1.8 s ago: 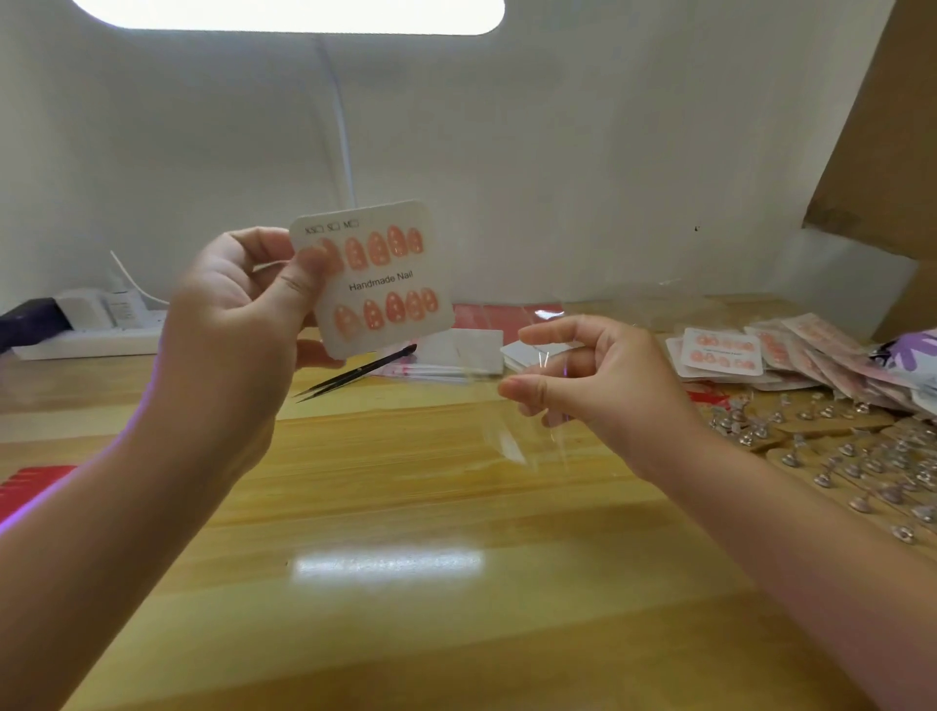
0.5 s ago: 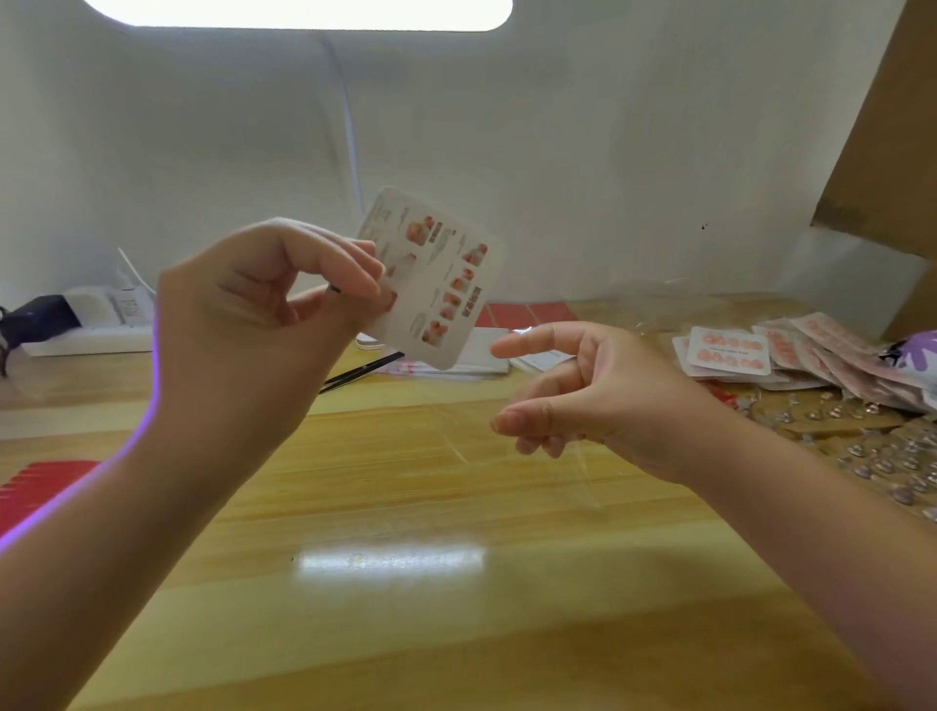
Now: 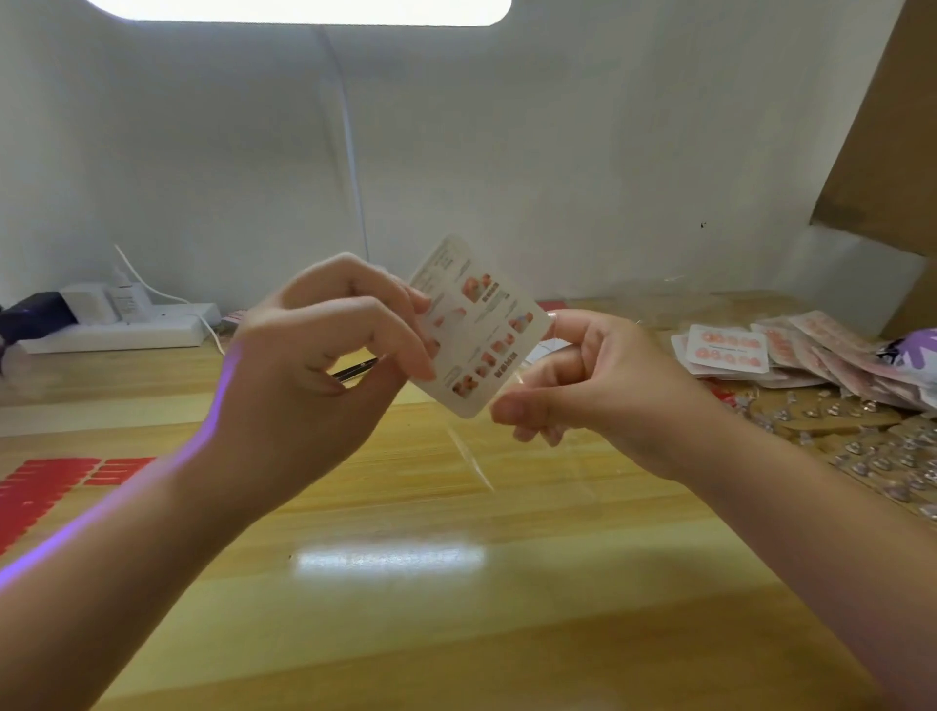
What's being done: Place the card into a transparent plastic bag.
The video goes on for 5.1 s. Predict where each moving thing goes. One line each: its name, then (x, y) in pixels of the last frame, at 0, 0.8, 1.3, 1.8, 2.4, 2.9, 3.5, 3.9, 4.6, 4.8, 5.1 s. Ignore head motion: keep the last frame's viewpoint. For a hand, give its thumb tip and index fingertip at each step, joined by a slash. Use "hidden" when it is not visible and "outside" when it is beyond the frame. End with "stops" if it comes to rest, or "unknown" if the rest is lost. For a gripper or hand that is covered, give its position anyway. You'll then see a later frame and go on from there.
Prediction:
card with pink fake nails: (468, 325) (473, 355) (472, 393) (507, 431) (508, 423) (474, 447) (463, 438) (461, 443) (457, 434) (458, 430) (464, 414)
transparent plastic bag: (520, 432) (518, 407) (506, 410) (507, 418) (508, 414) (474, 436) (463, 435) (461, 440) (457, 431) (455, 428) (464, 411)
left hand: (422, 343)/(427, 371) (441, 350)/(457, 281) (431, 377)/(462, 338) (452, 351)/(459, 305) (446, 339)/(431, 335) (432, 361)/(442, 370) (413, 358)/(423, 344) (406, 355)/(416, 356) (394, 346)/(405, 347) (395, 346)/(407, 347) (419, 341)/(407, 285)
right hand: (497, 423)/(490, 349) (501, 389)/(495, 368) (494, 404)/(489, 383) (504, 368)/(497, 353) (520, 353)/(510, 350) (509, 362)/(499, 378) (525, 368)/(512, 361) (532, 388)/(519, 385) (523, 391)/(510, 367) (515, 384)/(507, 328) (509, 373)/(519, 312)

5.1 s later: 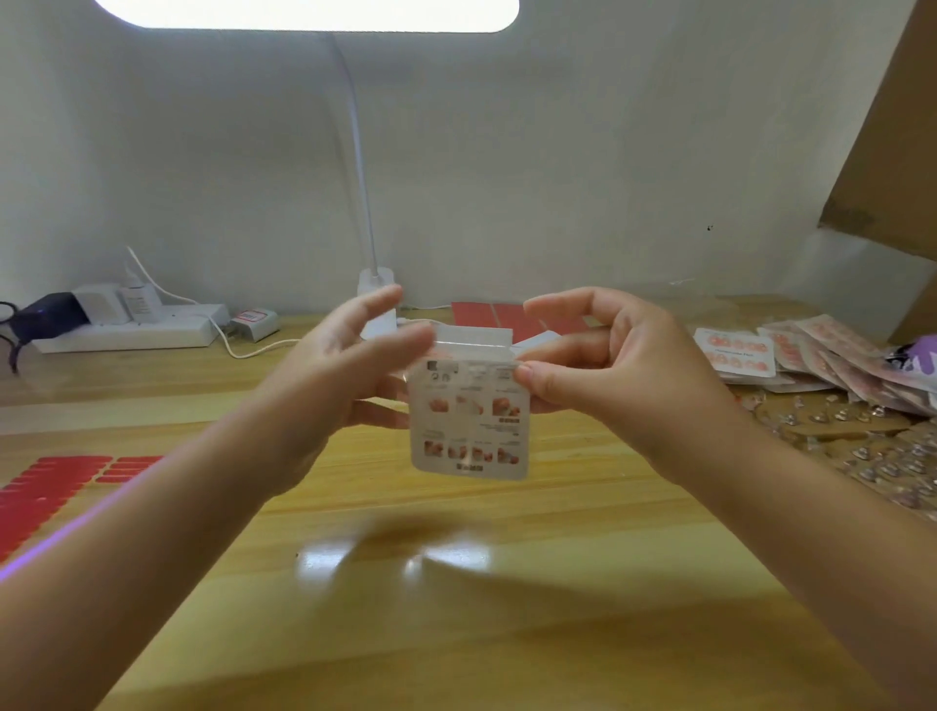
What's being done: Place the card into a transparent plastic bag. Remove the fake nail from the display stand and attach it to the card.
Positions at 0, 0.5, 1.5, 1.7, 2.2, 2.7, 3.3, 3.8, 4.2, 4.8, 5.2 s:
card with pink fake nails: (470, 416) (471, 436) (495, 370) (495, 327) (477, 330) (480, 366) (702, 341) (670, 361) stops
transparent plastic bag: (470, 413) (471, 433) (495, 370) (495, 327) (477, 330) (480, 370) (702, 341) (670, 361) stops
left hand: (426, 344)/(414, 288) (478, 412)/(454, 326) (446, 380)/(482, 380) (420, 365)/(443, 347) (456, 375)/(461, 365) (441, 392)/(431, 414) (405, 399)/(419, 449) (432, 417)/(440, 459) (358, 369)/(392, 404) (333, 429)/(325, 449) (312, 437)/(318, 447)
right hand: (515, 375)/(525, 315) (486, 389)/(513, 329) (540, 355)/(513, 375) (552, 366)/(536, 345) (531, 369)/(524, 358) (519, 388)/(526, 395) (721, 336)/(724, 347) (609, 312)/(617, 293) (402, 408)/(394, 403) (418, 408)/(408, 382) (525, 376)/(541, 351)

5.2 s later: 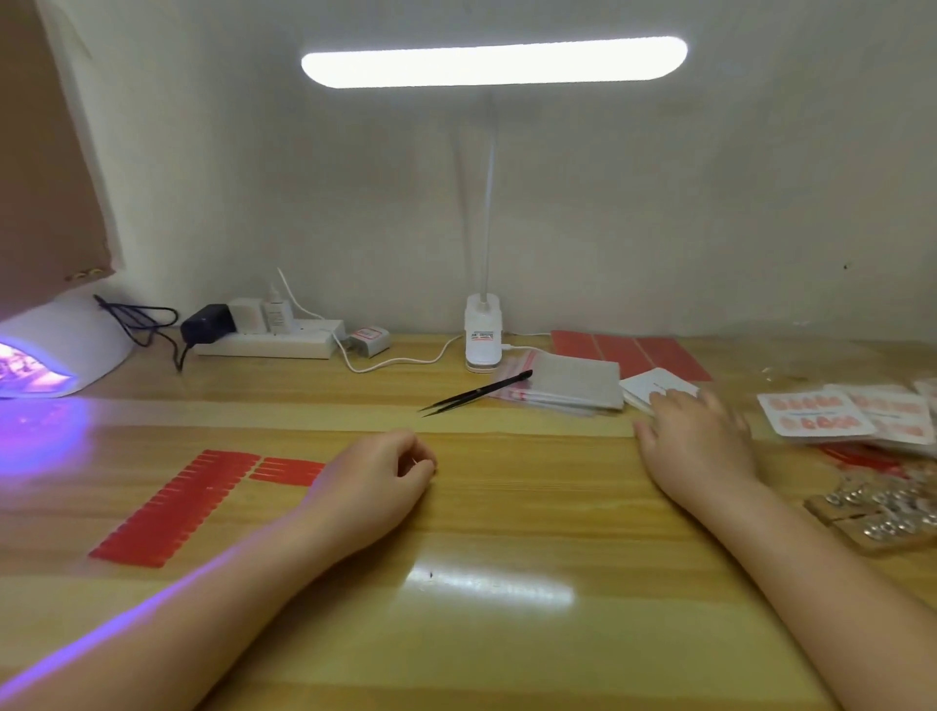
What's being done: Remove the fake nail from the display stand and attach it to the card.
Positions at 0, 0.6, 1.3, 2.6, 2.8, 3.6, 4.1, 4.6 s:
wooden display stand with fake nails: hidden hidden hidden hidden hidden (4, 385) outside (122, 399)
left hand: (432, 457)/(437, 467) (343, 437)/(291, 450) (6, 405)/outside (46, 381)/outside (39, 395)/outside (32, 393)/outside (8, 420)/outside (101, 448)/(97, 433)
right hand: (638, 415)/(653, 389) (587, 440)/(583, 412) (350, 469)/(357, 452) (356, 482)/(352, 459) (355, 485)/(351, 460) (354, 486)/(349, 461) (352, 476)/(350, 457) (402, 352)/(397, 353)

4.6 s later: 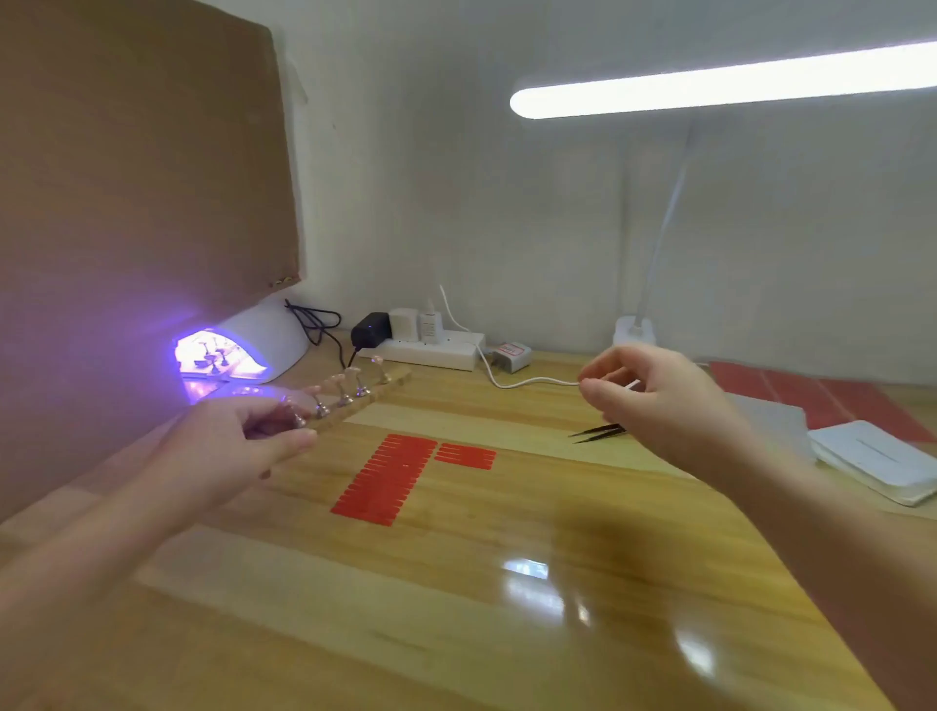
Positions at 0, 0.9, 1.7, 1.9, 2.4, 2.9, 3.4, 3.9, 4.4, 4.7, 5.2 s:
wooden display stand with fake nails: (343, 403) (693, 479) (775, 514) (817, 532) stops
white Handmade Nail card: (876, 453) (878, 448) (740, 463) (745, 453) (777, 463) (739, 517) (715, 538) (738, 547) (810, 579) stops
clear sheet of red adhesive strips: (394, 475) (394, 475) (394, 475) (394, 475) (394, 475) (394, 475) (394, 475) (424, 491) (576, 378) (782, 432) (809, 444)
left hand: (312, 439)/(311, 426) (617, 474)/(614, 454) (751, 474)/(737, 446) (689, 459)/(699, 455) (679, 471)/(700, 387) (480, 411)/(481, 417) (494, 491)/(460, 445) (534, 524)/(439, 505) (573, 396)/(542, 395) (639, 452)/(665, 382) (771, 432)/(776, 395)
right hand: (583, 382)/(578, 383) (862, 483)/(874, 451) (793, 467)/(758, 456) (805, 472)/(734, 476) (789, 459)/(785, 444) (752, 500)/(743, 479) (736, 518)/(739, 470) (757, 519)/(754, 480) (763, 476)/(761, 472) (789, 481)/(722, 459) (797, 482)/(774, 401)

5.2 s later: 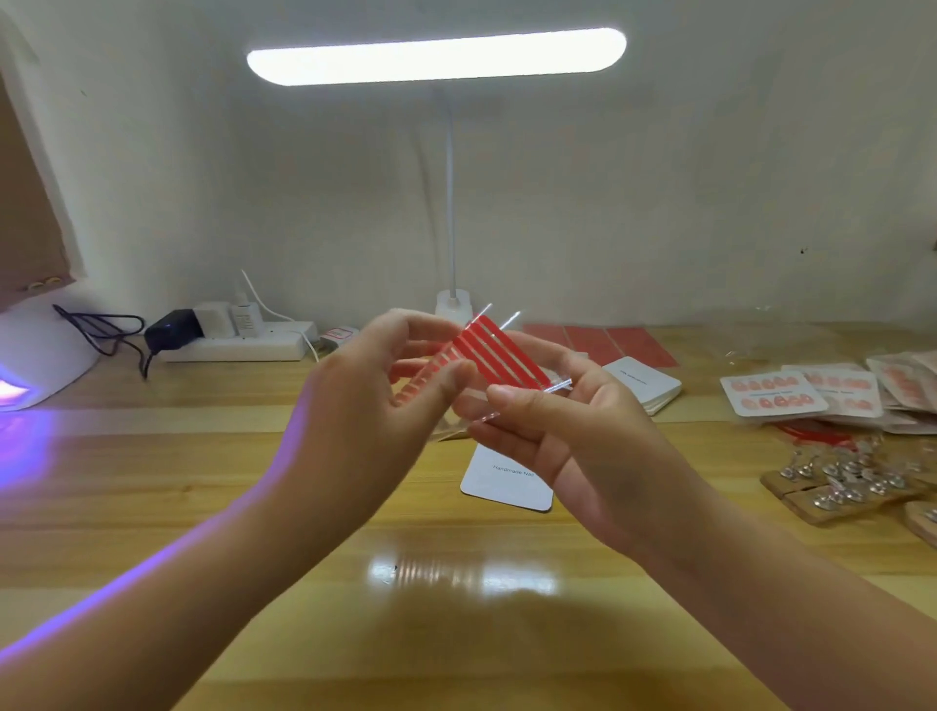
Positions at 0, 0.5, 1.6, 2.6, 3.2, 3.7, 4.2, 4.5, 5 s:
white Handmade Nail card: (508, 475) (508, 475) (508, 475) (511, 473) (497, 416) (456, 385) (439, 387) (443, 377) (443, 378)
clear sheet of red adhesive strips: (471, 359) (473, 360) (254, 399) (202, 487) stops
single red adhesive strip: hidden (490, 391) (280, 201) (415, 353) (454, 371) (422, 333) (432, 329) (422, 323) (438, 337)
left hand: (476, 360)/(474, 327) (477, 381)/(481, 372) (328, 362)/(264, 178) (387, 323)/(383, 324) (454, 375)/(417, 347) (451, 341)/(382, 293) (459, 334)/(381, 287) (457, 321)/(372, 289) (459, 339)/(388, 299)
right hand: (487, 397)/(494, 336) (515, 354)/(475, 377) (502, 375)/(470, 437) (502, 491)/(538, 457) (506, 421)/(531, 380) (482, 410)/(497, 369) (457, 397)/(450, 367) stops

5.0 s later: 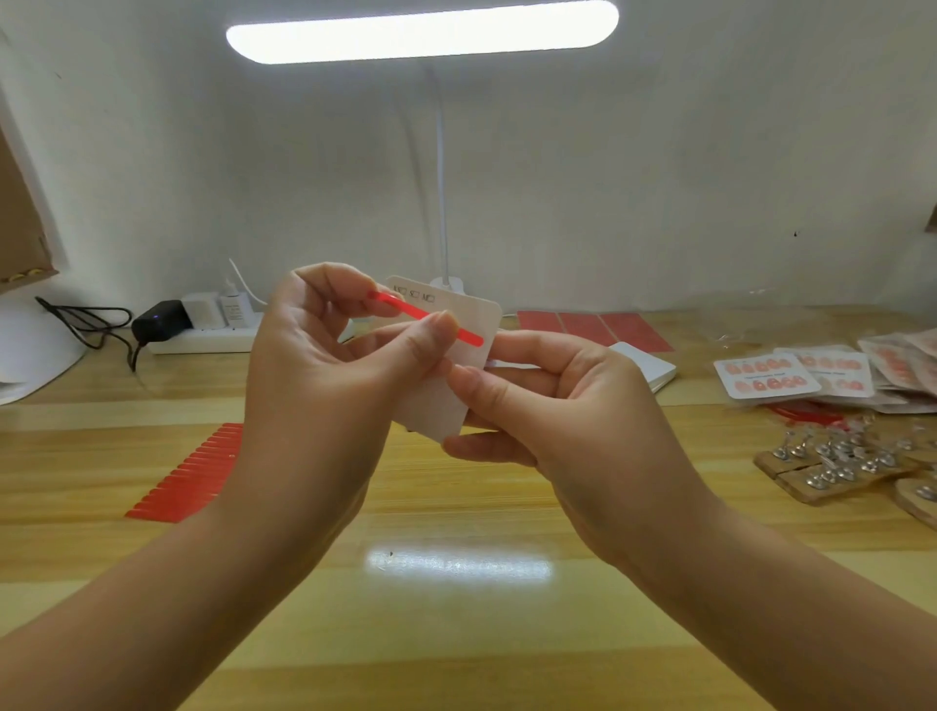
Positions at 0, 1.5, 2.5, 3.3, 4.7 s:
white Handmade Nail card: (435, 359) (445, 356) (454, 377) (459, 435) (458, 444)
single red adhesive strip: (429, 318) (457, 324) (464, 343) (466, 409) (460, 417)
left hand: (450, 320)/(377, 281) (417, 295)/(417, 293) (422, 332)/(433, 335) (428, 392)/(452, 397) (450, 404)/(438, 351)
right hand: (455, 376)/(444, 346) (501, 335)/(478, 352) (514, 349)/(486, 363) (496, 425)/(489, 428) (489, 431)/(486, 428)

